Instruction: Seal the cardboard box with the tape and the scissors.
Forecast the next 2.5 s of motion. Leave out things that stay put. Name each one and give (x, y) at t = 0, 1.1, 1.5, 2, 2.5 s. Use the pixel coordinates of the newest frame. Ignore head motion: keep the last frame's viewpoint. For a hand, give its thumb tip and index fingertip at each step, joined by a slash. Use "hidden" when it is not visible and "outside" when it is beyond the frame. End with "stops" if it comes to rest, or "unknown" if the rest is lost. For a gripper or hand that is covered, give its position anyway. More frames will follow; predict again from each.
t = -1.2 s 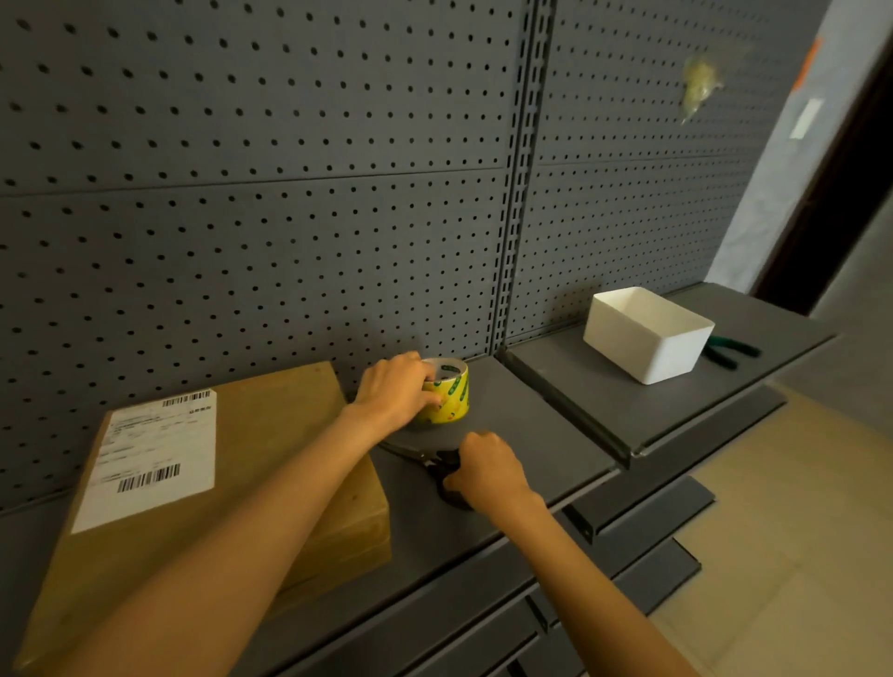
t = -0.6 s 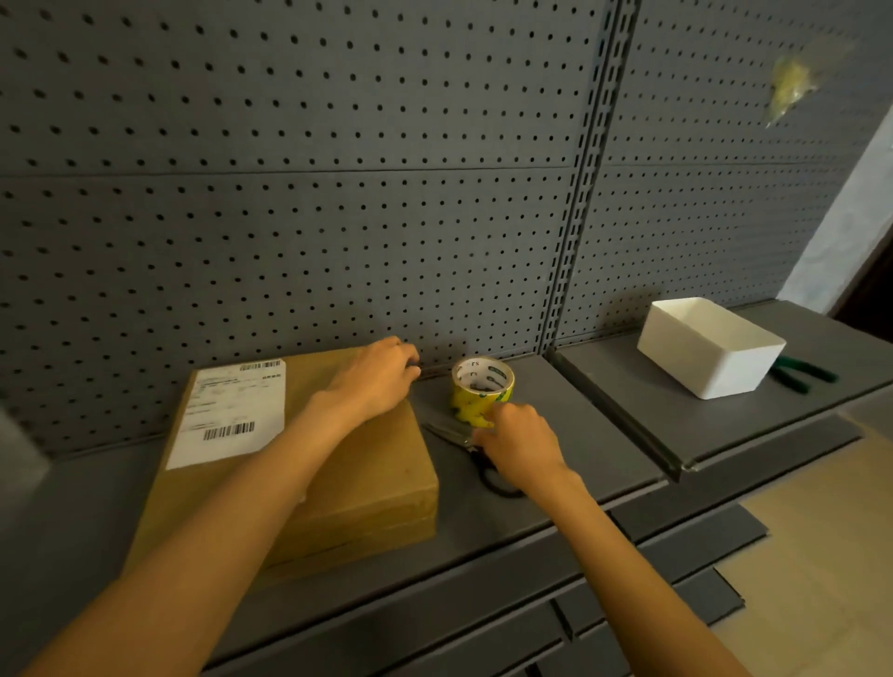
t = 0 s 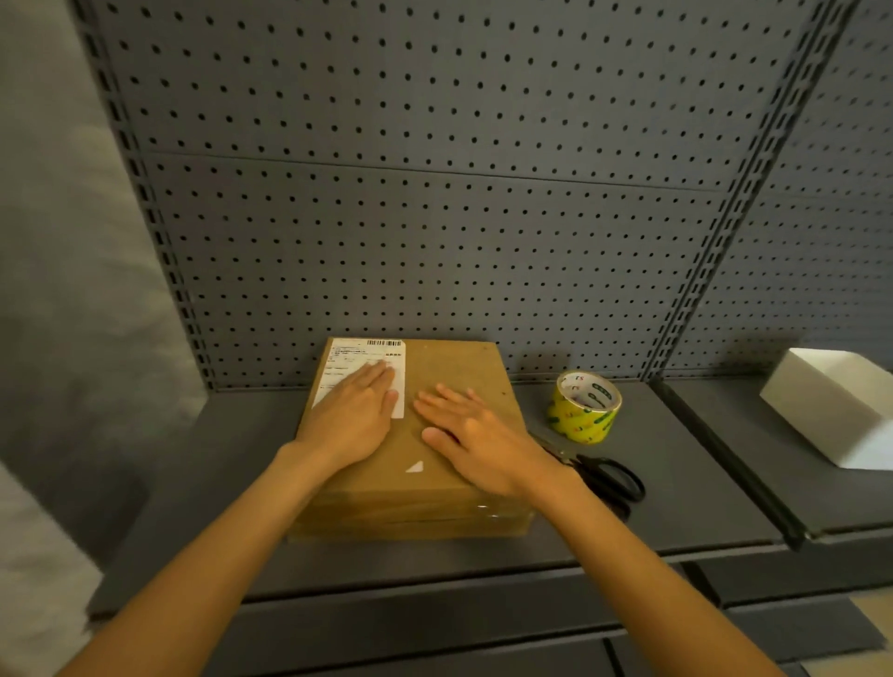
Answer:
left hand: (396, 386)/(392, 356) (394, 385)/(390, 355) (399, 386)/(395, 356) (398, 385)/(394, 358) (429, 423)/(441, 387)
right hand: (422, 422)/(411, 390) (432, 440)/(433, 400) (411, 442)/(418, 394) (431, 429)/(453, 382) (458, 429)/(453, 408)

